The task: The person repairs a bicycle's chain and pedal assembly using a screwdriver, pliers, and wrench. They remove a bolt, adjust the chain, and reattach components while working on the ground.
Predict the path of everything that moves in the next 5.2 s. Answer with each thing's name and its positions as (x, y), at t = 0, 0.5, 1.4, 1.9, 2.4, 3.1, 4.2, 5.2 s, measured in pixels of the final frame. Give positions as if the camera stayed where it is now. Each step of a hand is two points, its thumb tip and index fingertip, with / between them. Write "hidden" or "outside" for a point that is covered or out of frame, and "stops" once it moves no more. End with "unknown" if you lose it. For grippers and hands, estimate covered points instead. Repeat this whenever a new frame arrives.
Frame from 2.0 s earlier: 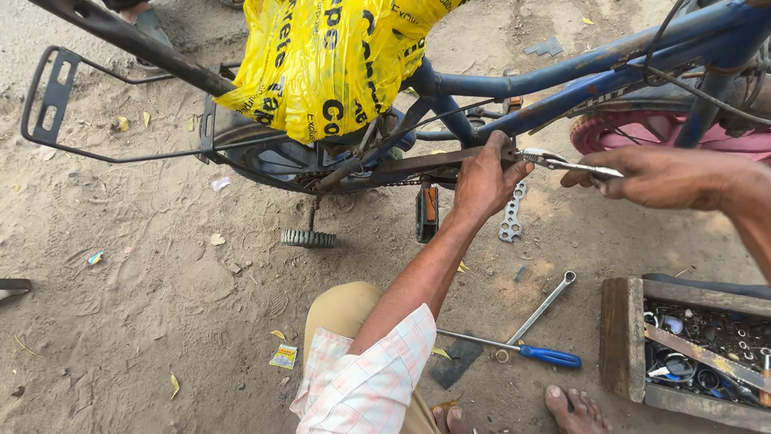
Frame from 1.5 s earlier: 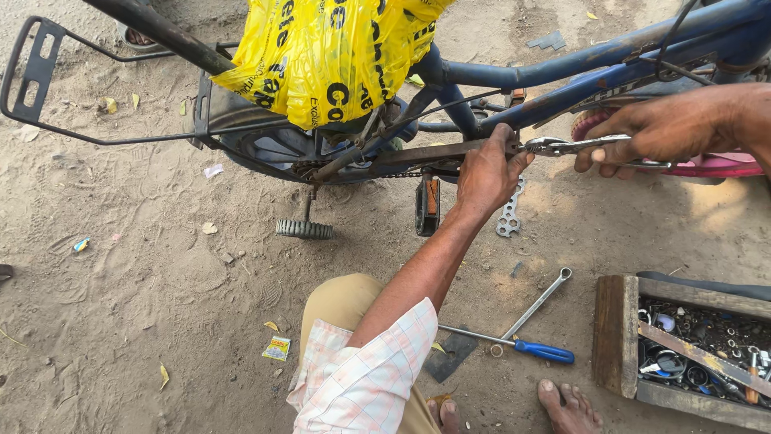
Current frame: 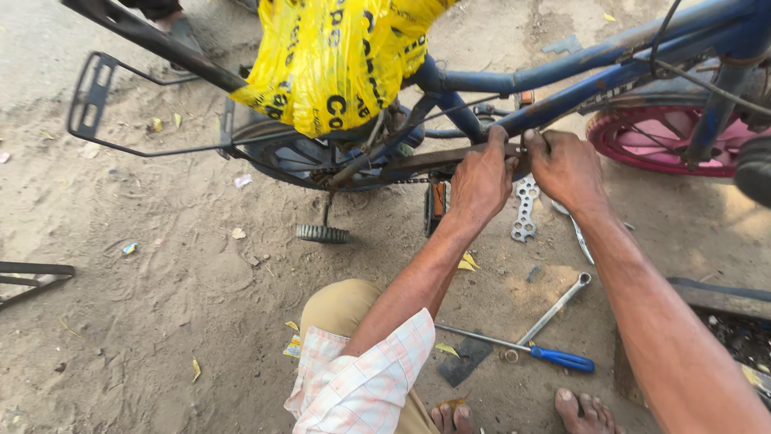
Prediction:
small silver bolt: hidden hidden hidden (524, 153) (485, 195) (494, 183) (490, 185) (506, 182)
left hand: (514, 161)/(502, 139) (515, 160)/(508, 142) (515, 163)/(509, 141) (515, 164)/(520, 141) (489, 178)/(498, 167) (482, 187)/(481, 156) (487, 185)/(478, 127) (501, 179)/(492, 174)
right hand: (529, 135)/(537, 153) (530, 149)/(539, 144) (533, 152)/(537, 149) (530, 157)/(533, 150) (527, 162)/(531, 154) (504, 190)/(508, 182) (496, 197)/(497, 184) (507, 186)/(507, 184)

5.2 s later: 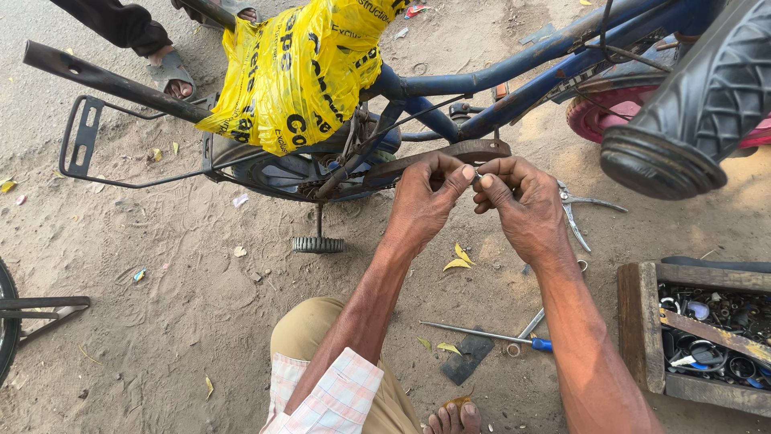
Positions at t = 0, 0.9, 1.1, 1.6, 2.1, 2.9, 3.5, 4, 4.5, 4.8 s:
small silver bolt: (477, 175) (478, 177) (478, 177) (482, 178) (494, 182) (489, 181) stops
left hand: (472, 172)/(465, 168) (476, 183)/(471, 177) (475, 183)/(471, 175) (482, 186)/(479, 176) (488, 190)/(485, 179) (490, 190)/(486, 179) (486, 188)/(482, 178) stops
right hand: (476, 178)/(479, 177) (483, 176)/(481, 176) (485, 176)/(480, 177) (491, 168)/(495, 158) (510, 158)/(494, 153) (497, 167)/(502, 149) (504, 163)/(489, 188) (486, 188)/(492, 180) (489, 180)/(484, 197) (490, 177)/(484, 193)

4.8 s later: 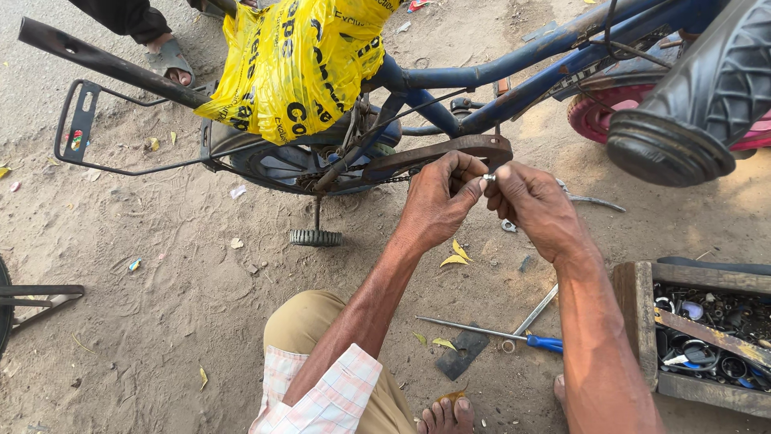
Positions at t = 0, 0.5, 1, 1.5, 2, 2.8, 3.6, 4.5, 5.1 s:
left hand: (484, 185)/(480, 174) (481, 183)/(479, 175) (481, 185)/(478, 175) (481, 184)/(477, 174) (477, 189)/(480, 174) (479, 165)/(478, 183) (478, 173)/(482, 170) stops
right hand: (494, 172)/(487, 189) (487, 190)/(492, 181) (484, 189)/(492, 177) (486, 182)/(488, 182) (488, 181)/(488, 177) (485, 180)/(482, 174) (494, 178)/(500, 164) stops

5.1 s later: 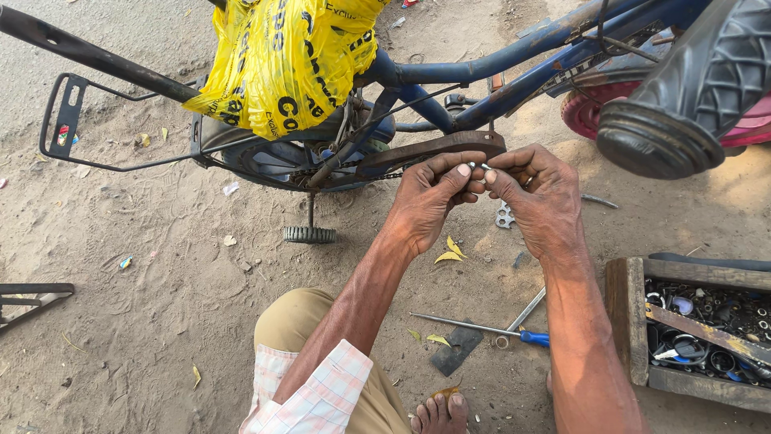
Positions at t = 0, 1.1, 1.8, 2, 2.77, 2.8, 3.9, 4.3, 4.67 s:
small silver bolt: (483, 166) (476, 169) (478, 172) (479, 173) (483, 173) (482, 173) (483, 177) (488, 177) (492, 180)
left hand: (468, 170)/(478, 159) (469, 173)/(472, 165) (472, 179)/(475, 165) (475, 181)/(476, 166) (480, 183)/(479, 170) (480, 182)/(480, 170) (485, 183)/(484, 171) (490, 187)/(489, 171) (493, 189)/(492, 171)
right hand: (486, 179)/(494, 165) (479, 178)/(487, 168) (482, 178)/(487, 170) (484, 175)/(487, 172) (487, 166)/(490, 181) (487, 166)/(488, 181) (496, 170)/(500, 193) (505, 170)/(503, 193) (510, 171)/(504, 198)

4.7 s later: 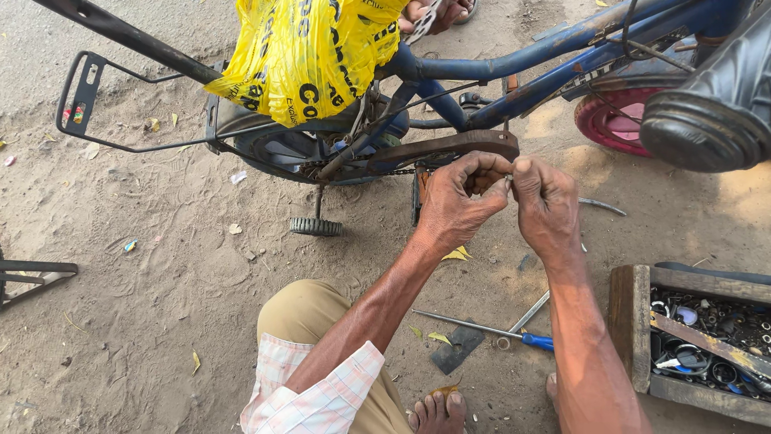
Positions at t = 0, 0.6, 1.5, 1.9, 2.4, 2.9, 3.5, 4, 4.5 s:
right hand: (529, 169)/(518, 197) (525, 167)/(515, 195) (524, 170)/(518, 185) (519, 166)/(515, 175) (514, 171)/(515, 166) (513, 171)/(514, 163) (514, 169)/(513, 185) (513, 181)/(515, 172) (512, 171)/(513, 178)

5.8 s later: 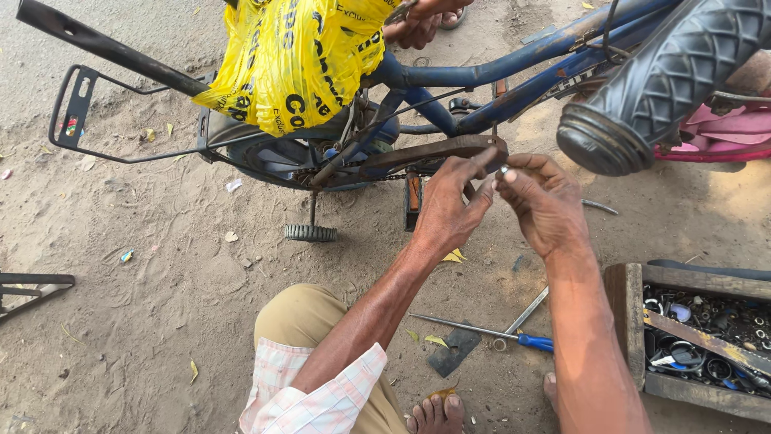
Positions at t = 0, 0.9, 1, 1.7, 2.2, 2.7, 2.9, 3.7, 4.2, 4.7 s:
small silver bolt: (504, 171) (503, 140) (503, 140) (502, 141) (498, 142) (500, 143) (501, 145) hidden hidden hidden
left hand: (490, 187)/(491, 152) (483, 149)/(477, 133) (483, 150)/(477, 133) (484, 150)/(479, 135) (482, 150)/(478, 134) (479, 150)/(480, 139) (477, 149)/(480, 134) (463, 139)/(461, 124) (485, 144)/(495, 130) (486, 146)/(492, 134)
right hand: (509, 174)/(514, 160) (508, 142)/(507, 131) (508, 143)/(508, 132) (510, 143)/(511, 137) (509, 139)/(511, 137) (511, 140)/(514, 140) (510, 141)/(513, 143) (508, 149)/(525, 130) (502, 161)/(511, 151) (501, 151)/(509, 141)

